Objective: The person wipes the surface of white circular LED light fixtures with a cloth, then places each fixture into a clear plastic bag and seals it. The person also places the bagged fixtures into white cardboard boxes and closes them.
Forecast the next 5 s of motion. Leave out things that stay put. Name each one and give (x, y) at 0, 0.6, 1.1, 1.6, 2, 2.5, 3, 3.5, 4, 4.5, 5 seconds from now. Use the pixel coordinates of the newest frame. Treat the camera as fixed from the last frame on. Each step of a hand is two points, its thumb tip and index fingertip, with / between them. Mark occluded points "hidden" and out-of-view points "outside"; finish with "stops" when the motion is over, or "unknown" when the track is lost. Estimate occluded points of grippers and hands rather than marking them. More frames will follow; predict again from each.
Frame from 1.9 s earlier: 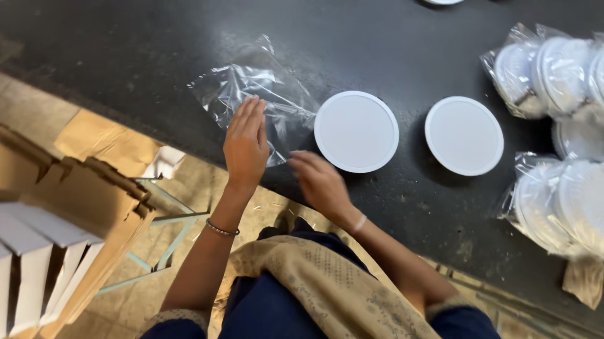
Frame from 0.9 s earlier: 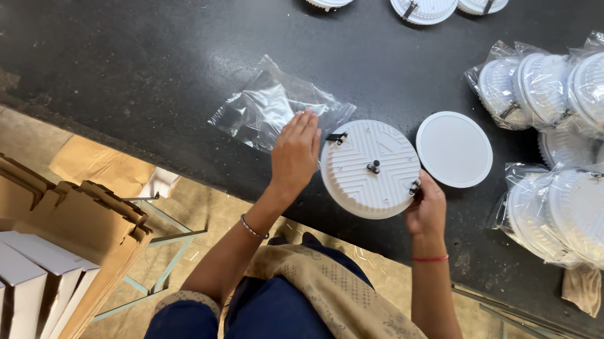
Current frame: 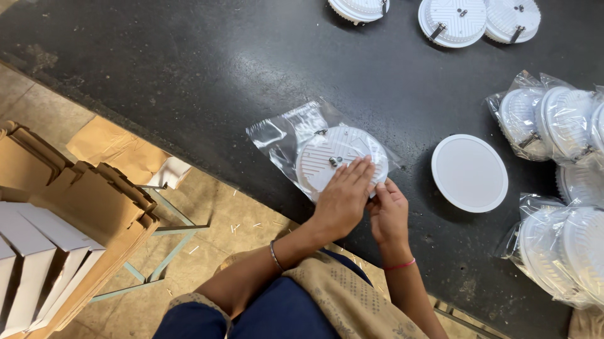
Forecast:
white round LED light fixture: (342, 165) (326, 157) (330, 154) (346, 197) (351, 202) (355, 211) (343, 196) (355, 208) (360, 209) (363, 214) (499, 211)
clear plastic bag: (316, 151) (324, 162) (336, 161) (351, 184) (357, 192) (362, 207) (354, 191) (358, 205) (363, 206) (364, 213) (503, 211)
left hand: (369, 186)/(371, 163) (301, 203)/(304, 156) (326, 175)/(340, 155) (336, 169)/(341, 161) (356, 161)/(358, 157) (366, 171)/(363, 162) (400, 237)/(391, 194) (371, 187)/(380, 174) (356, 195)/(367, 180) (367, 187)/(368, 179) (353, 159)/(352, 131)
right hand: (381, 184)/(373, 174) (363, 170)/(353, 163) (401, 179)/(405, 162) (387, 178)/(375, 174) (374, 187)/(366, 176) (367, 196)/(364, 186) (370, 185)/(366, 174) (368, 182)/(363, 178) (369, 181)/(365, 179) (370, 190)/(364, 179) (546, 237)/(540, 227)

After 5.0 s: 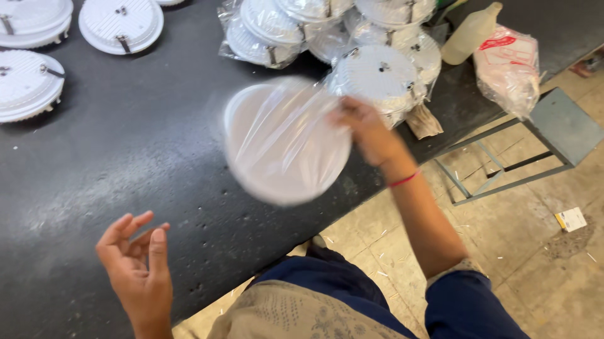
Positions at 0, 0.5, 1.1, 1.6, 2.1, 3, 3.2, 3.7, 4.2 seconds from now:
white round LED light fixture: (288, 141) (383, 51) stops
clear plastic bag: (290, 139) (384, 51) stops
clear plastic bag: hidden hidden (518, 104) (418, 166) (306, 185) (218, 215) (213, 222) (214, 215) (221, 218)
left hand: (160, 234)/(130, 219) (236, 216)/(220, 202) (274, 197)/(260, 184) (400, 176)/(386, 137) (269, 188)/(269, 185) (170, 214)/(168, 215) (161, 217)/(163, 206) (110, 225)/(139, 236) (213, 204)/(229, 203)
right hand: (332, 118)/(327, 113) (424, 45)/(415, 52) (507, 109)/(522, 99) (396, 162)/(392, 159) (321, 149)/(317, 144) (220, 163)/(218, 169) (213, 166)/(206, 170) (228, 132)/(231, 151) (210, 167)/(194, 158)

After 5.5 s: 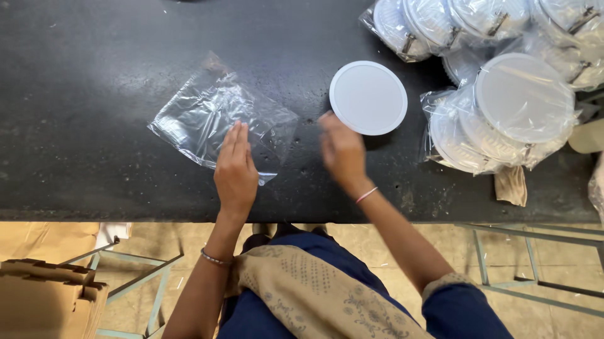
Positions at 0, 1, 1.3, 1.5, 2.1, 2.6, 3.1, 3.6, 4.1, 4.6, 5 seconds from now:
white round LED light fixture: (368, 98) (346, 153) (318, 156) (325, 148) (307, 171) (300, 166) (278, 161) (260, 158) (253, 146) (294, 188) (295, 189)
clear plastic bag: (222, 118) (223, 125) (229, 133) (232, 139) (239, 174) (239, 168) (260, 162) (264, 162) (273, 147) (299, 172) (309, 178)
left hand: (247, 147)/(244, 124) (278, 124)/(268, 109) (291, 145)/(285, 123) (287, 159)/(284, 133) (308, 163)/(302, 142) (308, 162)/(303, 142) (328, 177)/(330, 151) (240, 214)/(229, 169) (254, 161)/(247, 138) (277, 153)/(278, 151) (300, 141)/(294, 132)
right hand: (320, 143)/(319, 125) (396, 136)/(387, 133) (364, 149)/(355, 145) (369, 148)/(361, 144) (350, 154)/(342, 150) (344, 160)/(337, 155) (326, 160)/(320, 156) (302, 156)/(298, 152) (350, 128)/(335, 133) (315, 152)/(300, 148) (313, 160)/(305, 152)

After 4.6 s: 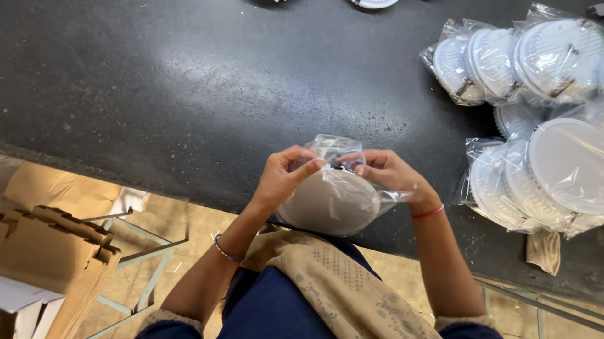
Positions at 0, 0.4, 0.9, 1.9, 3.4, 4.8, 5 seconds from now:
white round LED light fixture: (328, 201) (332, 202) (338, 201) (339, 204) (337, 204) (344, 206) (343, 204)
clear plastic bag: (336, 186) (347, 195) (345, 197) (343, 198) (339, 201) (344, 203) (344, 202)
left hand: (320, 164)/(321, 162) (348, 157)/(345, 148) (356, 191)/(353, 162) (353, 177)/(354, 156) (352, 171)/(338, 171) (360, 181)/(355, 175) (356, 180)/(350, 172)

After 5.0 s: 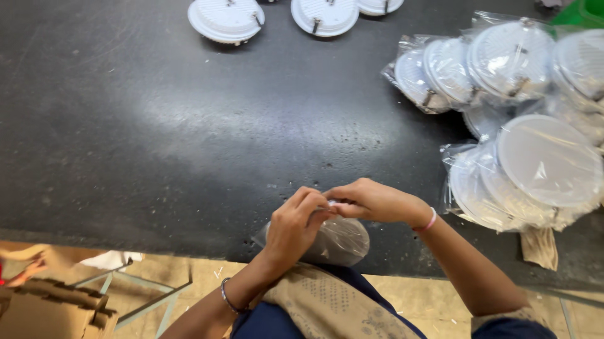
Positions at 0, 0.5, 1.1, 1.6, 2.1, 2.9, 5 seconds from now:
white round LED light fixture: (324, 236) (325, 236) (323, 235) (321, 239) (344, 241) (350, 237) (304, 181)
clear plastic bag: (324, 234) (326, 233) (322, 231) (317, 237) (344, 238) (351, 232) (304, 178)
left hand: (331, 211)/(324, 205) (332, 211)/(326, 204) (328, 198)/(315, 193) (324, 221)/(313, 206) (333, 209)/(330, 205) (336, 206)/(330, 204) outside
right hand: (333, 210)/(324, 203) (329, 207)/(323, 200) (328, 224)/(317, 192) (329, 213)/(317, 193) (347, 219)/(331, 204) (347, 202)/(337, 199) (308, 163)/(314, 143)

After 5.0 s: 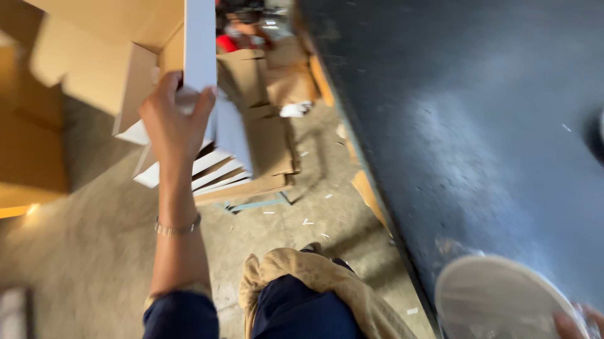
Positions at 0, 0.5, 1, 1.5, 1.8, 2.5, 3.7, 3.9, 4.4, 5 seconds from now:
white round LED light fixture: (505, 303) outside outside outside outside hidden hidden hidden hidden hidden
clear plastic bag: (510, 301) outside outside outside outside hidden hidden hidden hidden hidden
white cardboard box with hinged lid: (170, 66) (503, 227) outside outside outside outside outside outside outside outside
left hand: (215, 89)/(197, 79) (489, 320)/(488, 302) outside outside outside (529, 298)/(538, 288) outside outside outside outside
right hand: (550, 310)/(575, 305) outside outside outside outside outside outside outside outside outside

